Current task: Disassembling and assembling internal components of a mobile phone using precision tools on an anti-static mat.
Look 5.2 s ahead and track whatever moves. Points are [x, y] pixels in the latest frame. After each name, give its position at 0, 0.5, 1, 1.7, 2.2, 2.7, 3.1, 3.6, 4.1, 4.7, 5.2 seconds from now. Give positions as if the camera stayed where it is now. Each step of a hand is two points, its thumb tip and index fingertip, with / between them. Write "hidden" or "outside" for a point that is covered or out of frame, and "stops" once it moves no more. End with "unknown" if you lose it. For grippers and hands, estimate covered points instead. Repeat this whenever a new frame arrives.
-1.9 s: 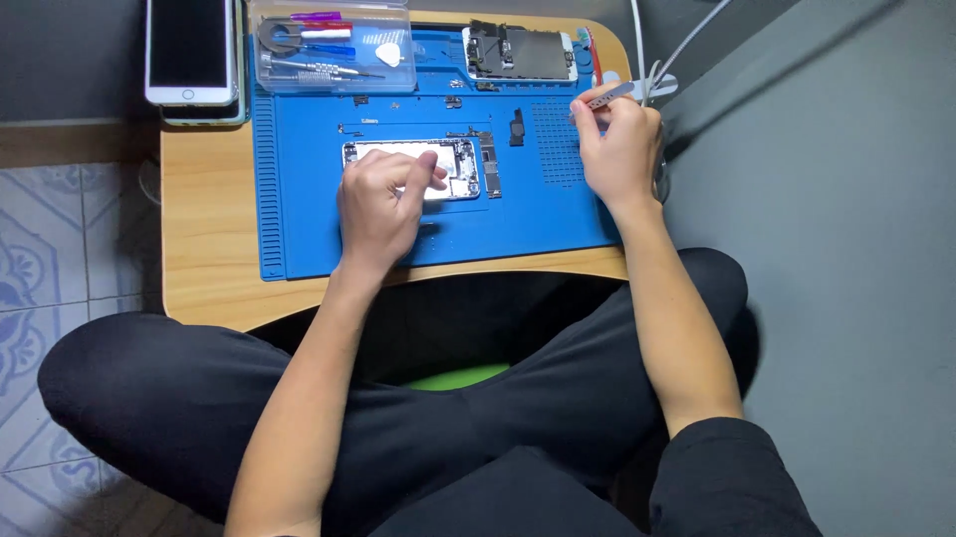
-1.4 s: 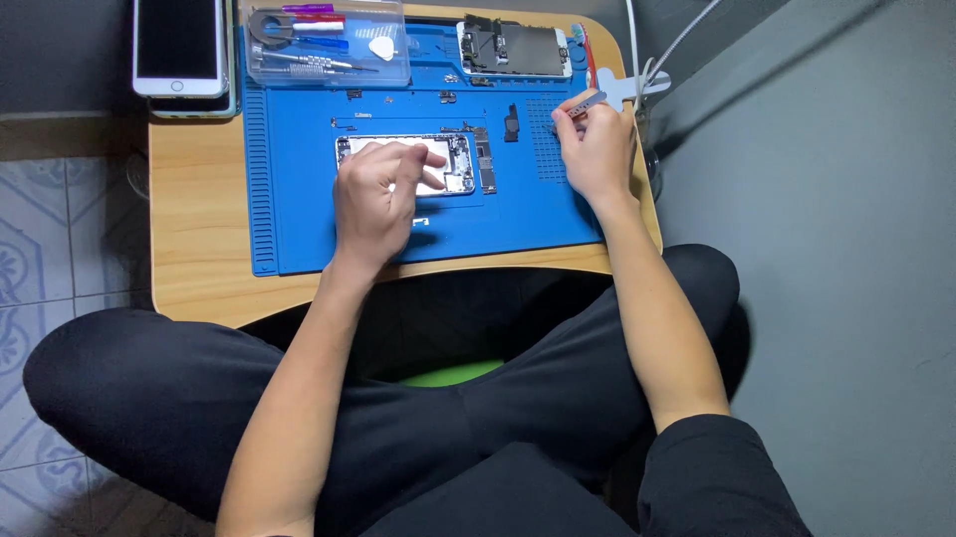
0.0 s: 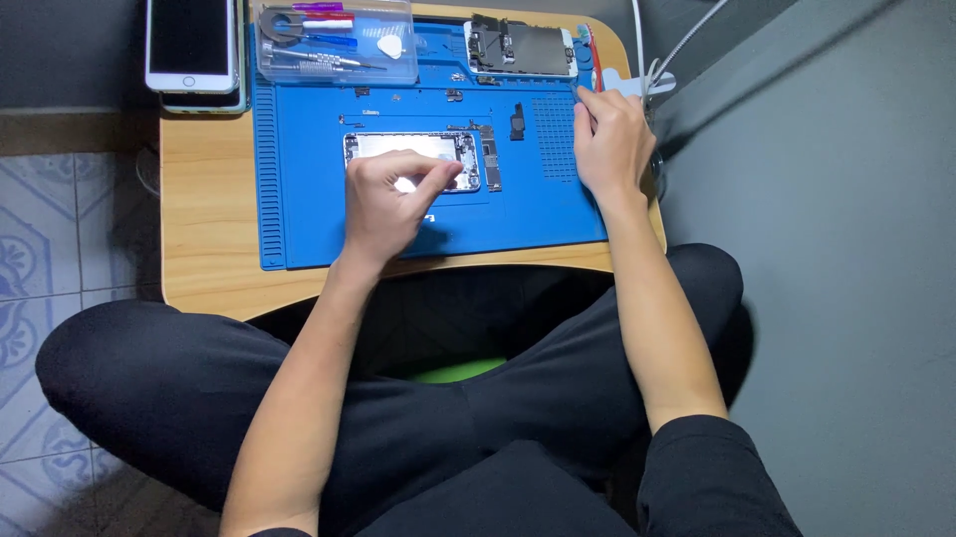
metal tweezers: [580, 92] [572, 125] [572, 125] [572, 125] [572, 125] [572, 125] [572, 125] [572, 125] [572, 125] [572, 125] [569, 92]
red and white toothbrush: [595, 57] [595, 57] [609, 50] [445, 196] [433, 207] [469, 210] [476, 167] [628, 90] [612, 79] [589, 89] [589, 89]
left hand: [458, 165]/[457, 175] [460, 172]/[453, 168] [431, 149]/[440, 150] [427, 163]/[438, 155] [417, 152]/[425, 130] [429, 160]/[442, 144] [448, 174]/[455, 157] [385, 132]/[425, 142] [383, 129]/[389, 128] [461, 194]/[458, 182] [449, 194]/[440, 185]
right hand: [582, 101]/[578, 86] [606, 95]/[615, 84] [630, 98]/[631, 100] [498, 197]/[491, 185] [489, 214]/[482, 195] [510, 224]/[501, 207] [519, 202]/[517, 188] [638, 111]/[642, 112] [614, 110]/[636, 110] [567, 114]/[584, 122] [568, 108]/[579, 112]

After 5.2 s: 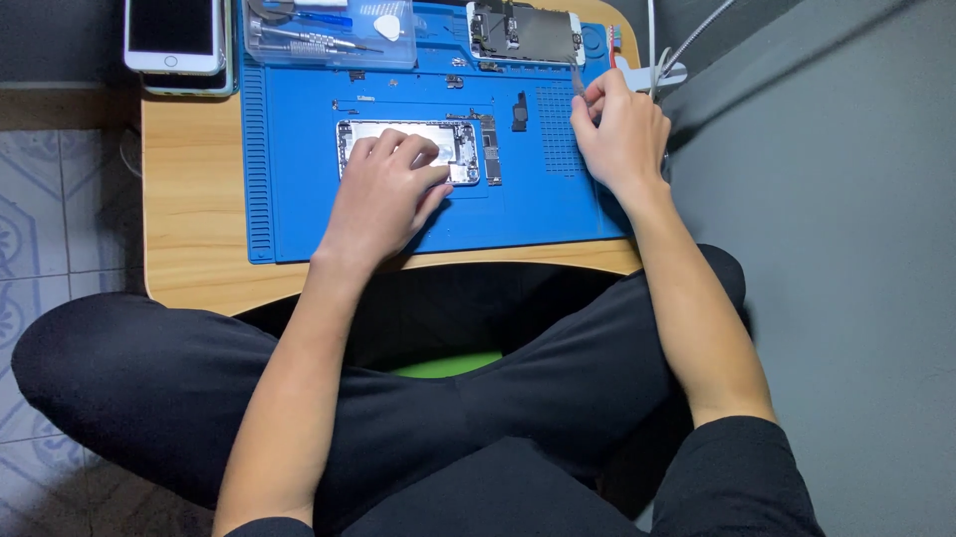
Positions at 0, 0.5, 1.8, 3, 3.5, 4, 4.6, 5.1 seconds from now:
metal tweezers: [580, 87] [477, 176] [452, 184] [391, 134] [205, 98] [186, 111] [160, 107] [400, 159]
small black flex cable: hidden hidden hidden [460, 108] [300, 90] stops
left hand: [449, 187]/[439, 177] [435, 180]/[440, 179] [431, 180]/[434, 180] [438, 184]/[438, 164] [439, 194]/[427, 192] [439, 194]/[429, 186] stops
right hand: [575, 99]/[587, 103] [497, 174]/[489, 174] [496, 172]/[489, 176] [492, 113]/[484, 108] [327, 86]/[315, 83] [323, 91]/[310, 92] [325, 94]/[316, 89] [500, 156]/[492, 148]

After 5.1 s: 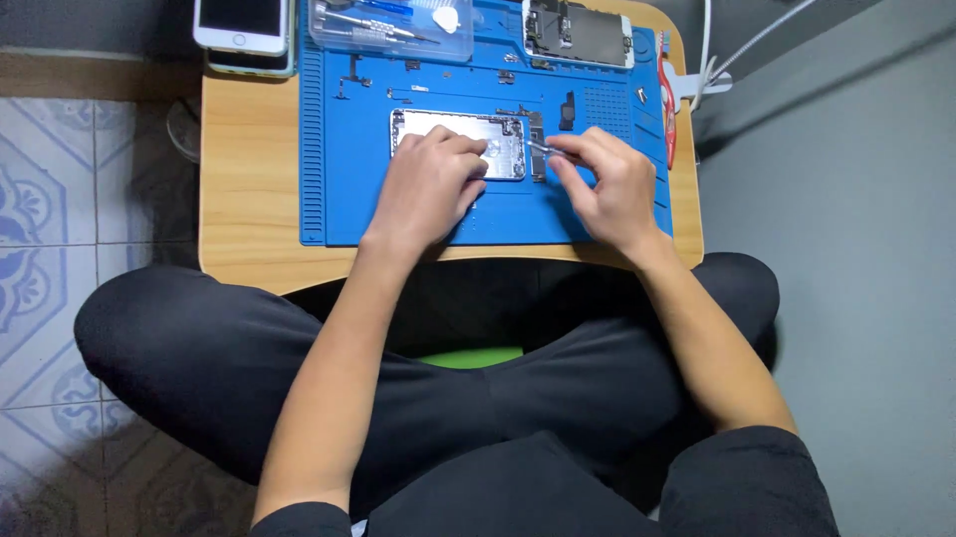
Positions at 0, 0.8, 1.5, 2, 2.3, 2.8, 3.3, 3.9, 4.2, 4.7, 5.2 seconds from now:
metal tweezers: [550, 151] [520, 190] [527, 172] [523, 165] [523, 165] [457, 85] [364, 51] [439, 45] [631, 86] [628, 104] [629, 107]
left hand: [478, 180]/[478, 174] [479, 175]/[475, 177] [479, 175]/[476, 176] [478, 175]/[475, 175] [474, 177]/[474, 177] [442, 173]/[438, 168] [443, 169]/[435, 171] [449, 169]/[440, 166] [450, 171]/[444, 162] [461, 179]/[458, 169] [471, 167]/[482, 151]
right hand: [553, 153]/[546, 144] [542, 191]/[522, 189] [538, 176]/[530, 173] [539, 170]/[530, 165] [537, 170]/[528, 168] [473, 89]/[466, 84] [377, 49]/[369, 44] [454, 55]/[457, 42] [628, 97]/[631, 90] [626, 105]/[627, 97] [650, 81]/[646, 73]

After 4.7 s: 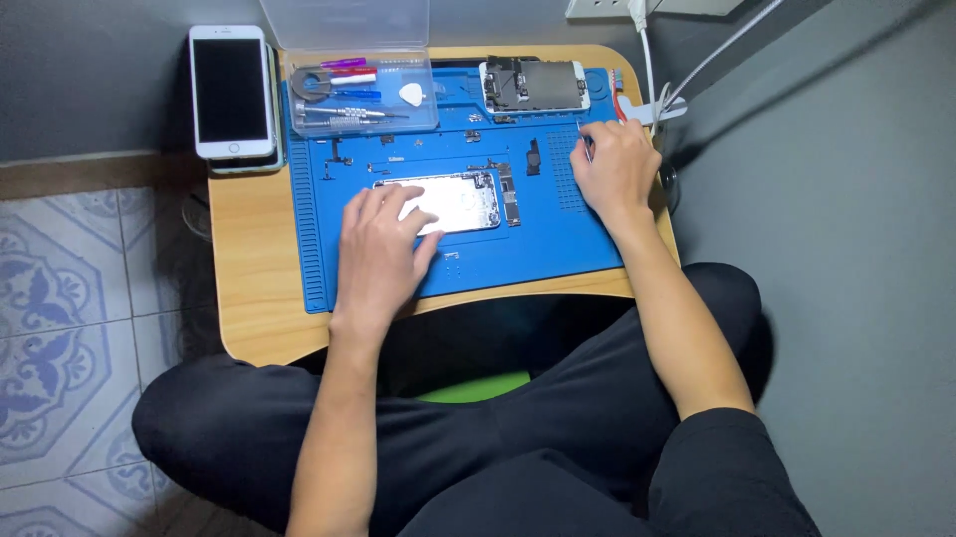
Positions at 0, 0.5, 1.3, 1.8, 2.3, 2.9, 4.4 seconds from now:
silver phone rear housing: [438, 203] [438, 203] [438, 200] [448, 188] [424, 159] [431, 190] [443, 189]
blue screwdriver: [353, 95] [353, 95] [353, 95] [353, 95] [353, 95] [353, 95] [448, 91]
left hand: [438, 233]/[434, 225] [443, 224]/[452, 208] [453, 236]/[448, 187] [459, 225]/[455, 154] [423, 182]/[375, 149] [407, 222]/[394, 155] [406, 214]/[399, 173]
right hand: [584, 141]/[584, 133] [592, 129]/[589, 121] [586, 157]/[589, 132] [516, 213]/[512, 199] [470, 192]/[468, 191] [464, 181]/[466, 183] [436, 95]/[437, 84]

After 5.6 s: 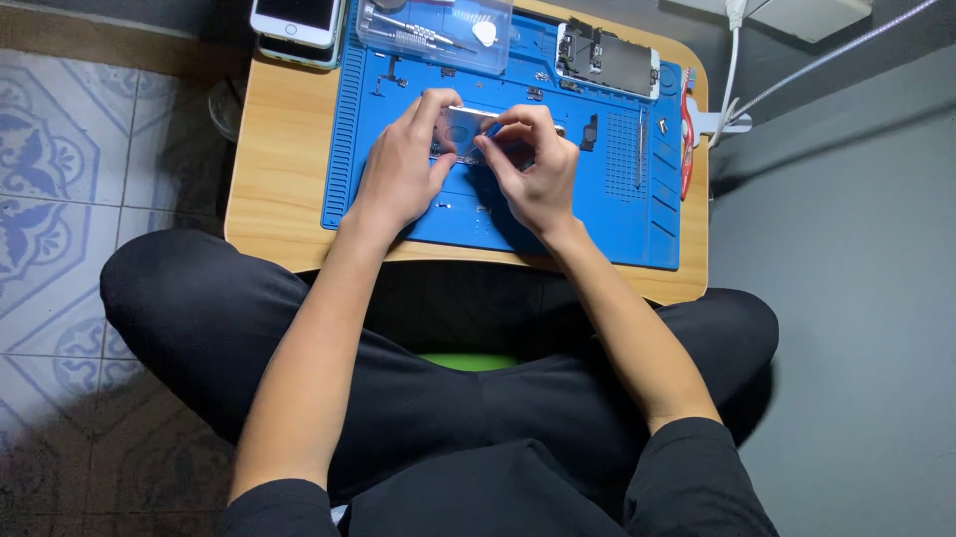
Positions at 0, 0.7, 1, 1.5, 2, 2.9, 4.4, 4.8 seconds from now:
right hand: [476, 139]/[499, 123] [473, 137]/[493, 121] [470, 135]/[489, 123] [468, 133]/[486, 127] [468, 135]/[484, 129] [469, 140]/[465, 119] stops

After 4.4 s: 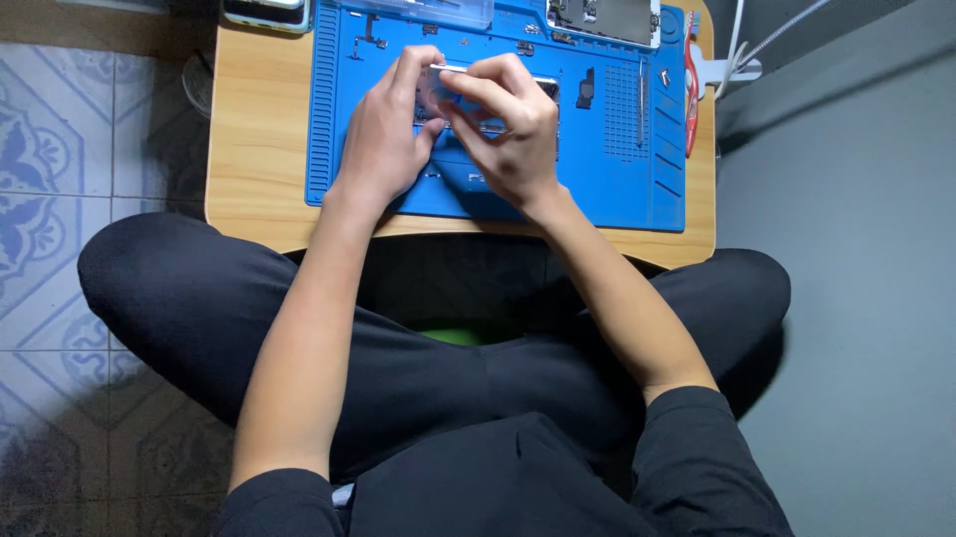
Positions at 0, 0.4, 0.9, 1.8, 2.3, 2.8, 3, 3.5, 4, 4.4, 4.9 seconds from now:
silver phone rear housing: [487, 101] [483, 102] [482, 102] [459, 105] [468, 113] stops
blue screwdriver: [453, 101] [451, 101] [459, 98] [576, 51] [605, 41] [602, 49] [574, 62] [550, 68] outside outside outside
left hand: [438, 125]/[438, 64] [438, 125]/[439, 67] [437, 123]/[439, 68] [418, 62]/[428, 68] [433, 74]/[434, 65] [452, 73]/[453, 66] [485, 104]/[487, 91] [487, 102]/[492, 98] [494, 108]/[487, 102] [491, 105]/[486, 98] [507, 124]/[503, 117]
right hand: [450, 100]/[444, 74] [447, 101]/[442, 74] [472, 109]/[449, 73] [589, 39]/[601, 8] [612, 30]/[626, 2] [595, 40]/[605, 17] [569, 55]/[575, 35] [551, 56]/[560, 43] outside outside [616, 25]/[623, 30]

